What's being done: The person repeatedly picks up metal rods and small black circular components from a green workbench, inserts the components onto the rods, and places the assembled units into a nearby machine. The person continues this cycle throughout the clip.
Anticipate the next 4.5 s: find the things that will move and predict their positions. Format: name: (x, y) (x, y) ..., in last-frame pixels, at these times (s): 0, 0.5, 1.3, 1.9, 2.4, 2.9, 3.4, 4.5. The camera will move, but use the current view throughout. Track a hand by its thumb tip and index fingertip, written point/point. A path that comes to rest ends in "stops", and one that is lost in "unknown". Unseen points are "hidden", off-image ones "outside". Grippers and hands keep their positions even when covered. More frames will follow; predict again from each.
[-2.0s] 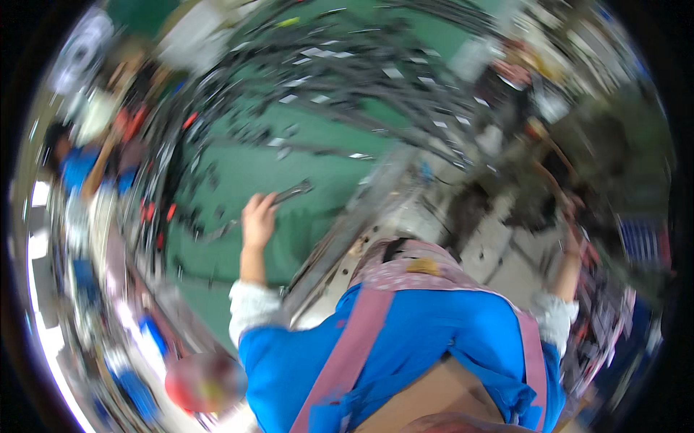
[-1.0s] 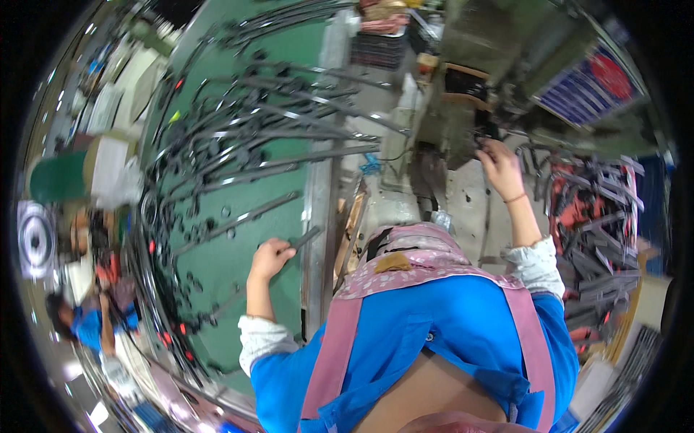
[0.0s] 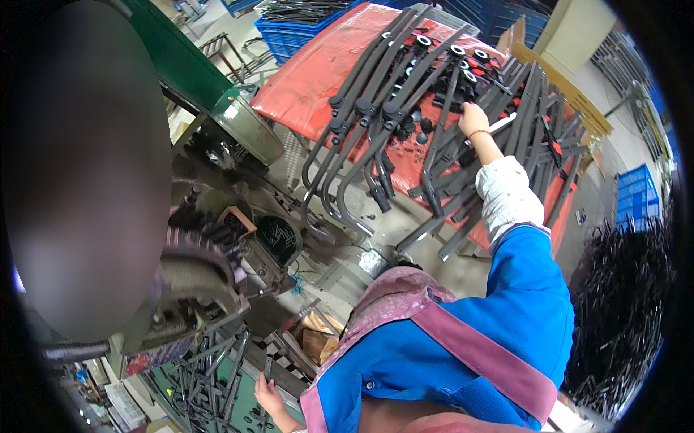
bent metal tube with black bracket: (268, 388) (281, 394) (258, 401) (256, 405) (250, 400) (248, 399) (223, 377) (226, 357)
black hinge joint with white ring: (455, 104) (463, 85) (393, 202) (289, 329) (287, 326) (279, 328) (273, 283) (295, 238)
left hand: (272, 384)/(263, 375) (285, 383)/(275, 375) (277, 357)/(264, 347) (277, 369)/(264, 361) (273, 368)/(259, 359) (271, 366)/(258, 354) (251, 334)/(240, 323) (245, 334)/(233, 325)
right hand: (462, 114)/(462, 111) (460, 109)/(461, 93) (414, 186)/(396, 173) (297, 335)/(282, 311) (284, 320)/(277, 308) (277, 327)/(271, 315) (272, 272)/(262, 269) (298, 223)/(286, 220)

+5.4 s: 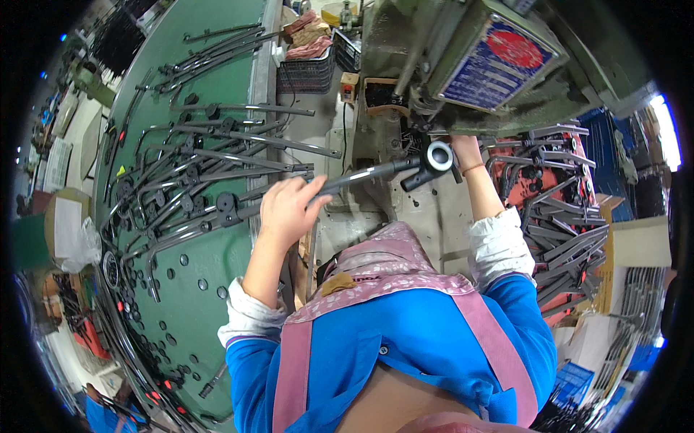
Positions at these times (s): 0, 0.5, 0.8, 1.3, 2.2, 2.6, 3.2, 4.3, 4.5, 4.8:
bent metal tube with black bracket: (271, 199) (283, 266) (288, 267) (287, 261) (276, 261) (275, 267) (255, 271) (239, 266) (232, 268) (232, 269)
bent metal tube with black end plug: (221, 372) (221, 372) (221, 372) (221, 372) (221, 372) (221, 372) (229, 335) (237, 301) (229, 299) (215, 296)
black hinge joint with white ring: (430, 161) (411, 188) (410, 182) (413, 189) (408, 207) (404, 216) (369, 216) (333, 211) (326, 219) (330, 223)
left hand: (327, 199)/(321, 179) (332, 250)/(323, 234) (337, 248)/(327, 233) (336, 245)/(328, 230) (333, 250)/(323, 233) (318, 265)/(310, 251) (266, 307)/(258, 299) (295, 283)/(289, 265) (300, 278)/(294, 260) (289, 285)/(276, 272)
right hand: (440, 130)/(439, 121) (376, 100)/(378, 95) (380, 95)/(380, 94) (398, 98)/(399, 97) (422, 150)/(420, 145) (404, 208)/(397, 197) (368, 207)/(361, 204) (329, 203)/(323, 201) (323, 212)/(316, 205) (328, 219)/(320, 210)

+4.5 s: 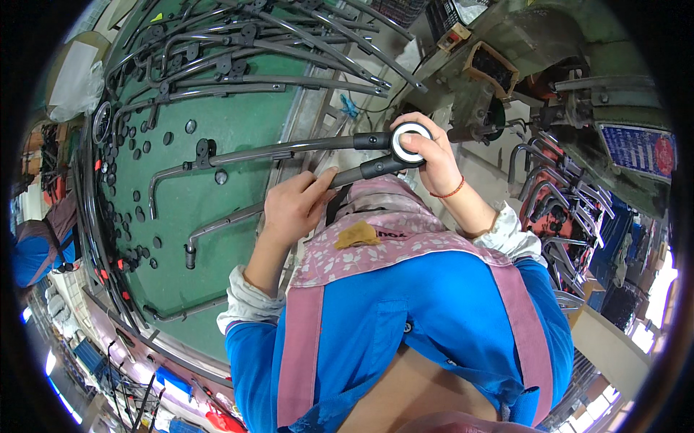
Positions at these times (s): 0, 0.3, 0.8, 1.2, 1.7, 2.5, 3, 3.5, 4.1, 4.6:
bent metal tube with black bracket: (260, 153) (258, 153) (304, 131) (390, 62) (373, 62) (351, 57) (349, 55) (351, 103) (356, 175) (358, 176)
bent metal tube with black end plug: (284, 198) (285, 201) (304, 165) (372, 101) (362, 97) (352, 89) (358, 87) (348, 137) (351, 209) (354, 209)
black hinge joint with white ring: (401, 146) (406, 153) (470, 150) (517, 150) (477, 132) (497, 131) (496, 128) (516, 170) (498, 217) (502, 211)
left hand: (329, 195)/(335, 172) (314, 198)/(307, 177) (353, 172)/(347, 156) (441, 122)/(439, 106) (420, 106)/(421, 95) (380, 88)/(402, 59) (378, 87)/(399, 61) (367, 136)/(394, 108) (376, 198)/(391, 175) (385, 206)/(394, 175)
right hand: (405, 138)/(395, 126) (409, 149)/(398, 134) (477, 144)/(465, 131) (533, 144)/(527, 133) (509, 126)/(512, 115) (512, 133)/(511, 123) (510, 129)/(511, 120) (526, 149)/(521, 145) (478, 67)/(481, 65) (485, 65)/(484, 61)

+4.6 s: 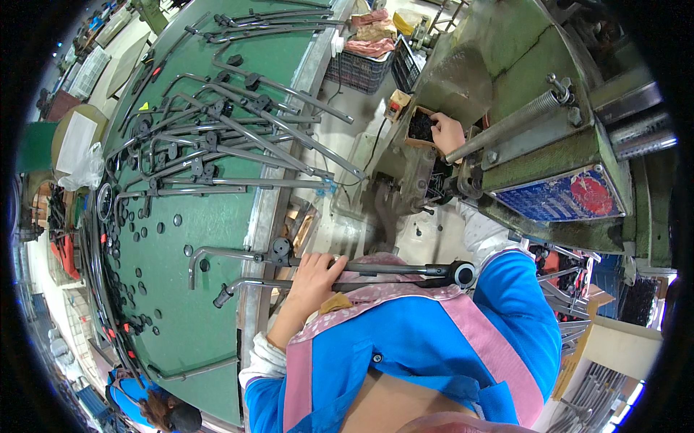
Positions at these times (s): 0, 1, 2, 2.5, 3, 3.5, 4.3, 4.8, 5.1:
bent metal tube with black bracket: (312, 263) (309, 266) (302, 252) (297, 252) (339, 251) (378, 263) (411, 281) (435, 294) (447, 306)
bent metal tube with black end plug: (325, 286) (320, 288) (319, 277) (308, 279) (344, 276) (393, 283) (426, 299) (436, 310) (447, 323)
black hinge joint with white ring: (455, 275) (451, 278) (445, 274) (432, 292) (463, 275) (489, 296) (502, 304) (533, 306) hidden
flat curved metal bar: hidden hidden hidden hidden hidden hidden (521, 330) (575, 304) (556, 294)
left hand: (340, 286)/(344, 259) (333, 289)/(338, 261) (324, 275)/(333, 250) (314, 277)/(327, 255) (347, 271)/(364, 247) (361, 266)/(368, 225) (395, 289)/(405, 249) (405, 311)/(419, 269) (423, 322)/(432, 281)
right hand: (434, 125)/(433, 121) (430, 123)/(431, 121) (441, 196)/(437, 193) (439, 197)/(436, 189) (392, 284)/(394, 267) (457, 313)/(461, 298) (523, 338)/(526, 326) (564, 290)/(575, 274) (519, 284)/(528, 258)

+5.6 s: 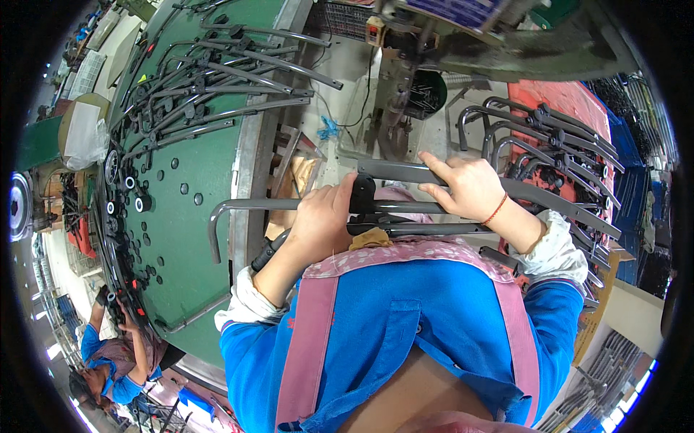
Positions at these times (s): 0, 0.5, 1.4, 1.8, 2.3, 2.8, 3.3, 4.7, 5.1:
bent metal tube with black bracket: (385, 206) (341, 192) (400, 139) (421, 114) (422, 122) (414, 112) (414, 112) (437, 209) (455, 216)
bent metal tube with black end plug: (390, 228) (340, 215) (394, 171) (413, 145) (412, 149) (402, 141) (399, 133) (453, 233) (459, 238)
flat curved metal bar: (499, 186) (459, 188) (514, 159) (529, 142) (528, 155) (518, 161) (526, 167) (518, 220) (522, 221)
left hand: (344, 222)/(349, 171) (316, 213)/(318, 152) (371, 100)/(370, 102) (400, 80)/(388, 88) (398, 82)/(391, 83) (364, 130)/(377, 71) (342, 108)/(370, 79) (422, 207)/(405, 198) (430, 210)/(413, 203)
right hand: (426, 189)/(427, 156) (377, 187)/(380, 163) (433, 140)/(429, 116) (462, 119)/(466, 99) (454, 129)/(456, 115) (463, 154)/(454, 107) (464, 153)/(451, 104) (533, 178)/(536, 178) (540, 175)/(540, 173)

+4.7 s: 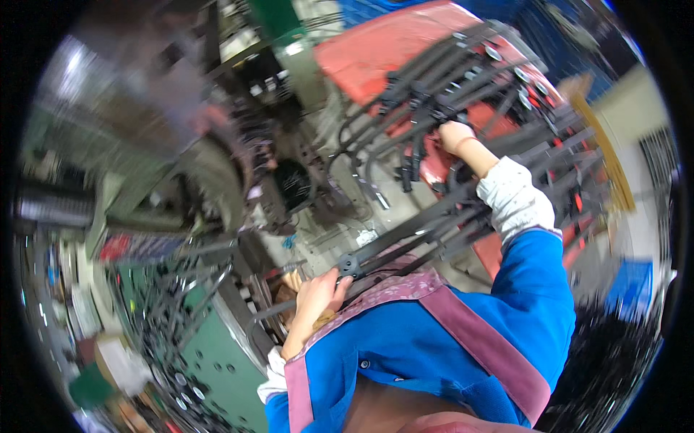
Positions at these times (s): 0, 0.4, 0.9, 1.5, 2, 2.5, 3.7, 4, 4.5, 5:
bent metal tube with black bracket: (367, 268) (392, 253) (382, 255) (382, 256) (382, 258) (384, 256) (420, 145) (429, 111) (401, 102) hidden
bent metal tube with black end plug: (396, 273) (409, 266) (396, 271) (387, 274) (388, 275) (393, 271) (437, 160) (458, 119) (435, 115) hidden
black hinge joint with white ring: hidden hidden (491, 209) (488, 216) (488, 216) (491, 217) (536, 80) (511, 53) hidden hidden
flat curved metal bar: (445, 208) (442, 212) (455, 203) (459, 200) (459, 201) (460, 202) (496, 78) (479, 65) (429, 55) hidden
small round black cap: hidden hidden (403, 196) (357, 256) (357, 259) (359, 259) (413, 133) (434, 104) hidden hidden
left hand: (351, 281)/(338, 281) (363, 274)/(350, 276) (361, 275)/(345, 272) (361, 272)/(346, 269) (361, 273)/(346, 270) (363, 275)/(349, 272) (362, 240)/(339, 193) (388, 194)/(366, 158) (334, 261)/(323, 249) (287, 406)/(278, 401)
right hand: (442, 143)/(445, 138) (452, 126)/(451, 124) (406, 200)/(403, 186) (362, 254)/(363, 245) (363, 249)/(365, 242) (362, 252)/(366, 245) (474, 128)/(441, 101) (481, 94)/(457, 74) (429, 72)/(415, 67) (268, 137)/(265, 132)

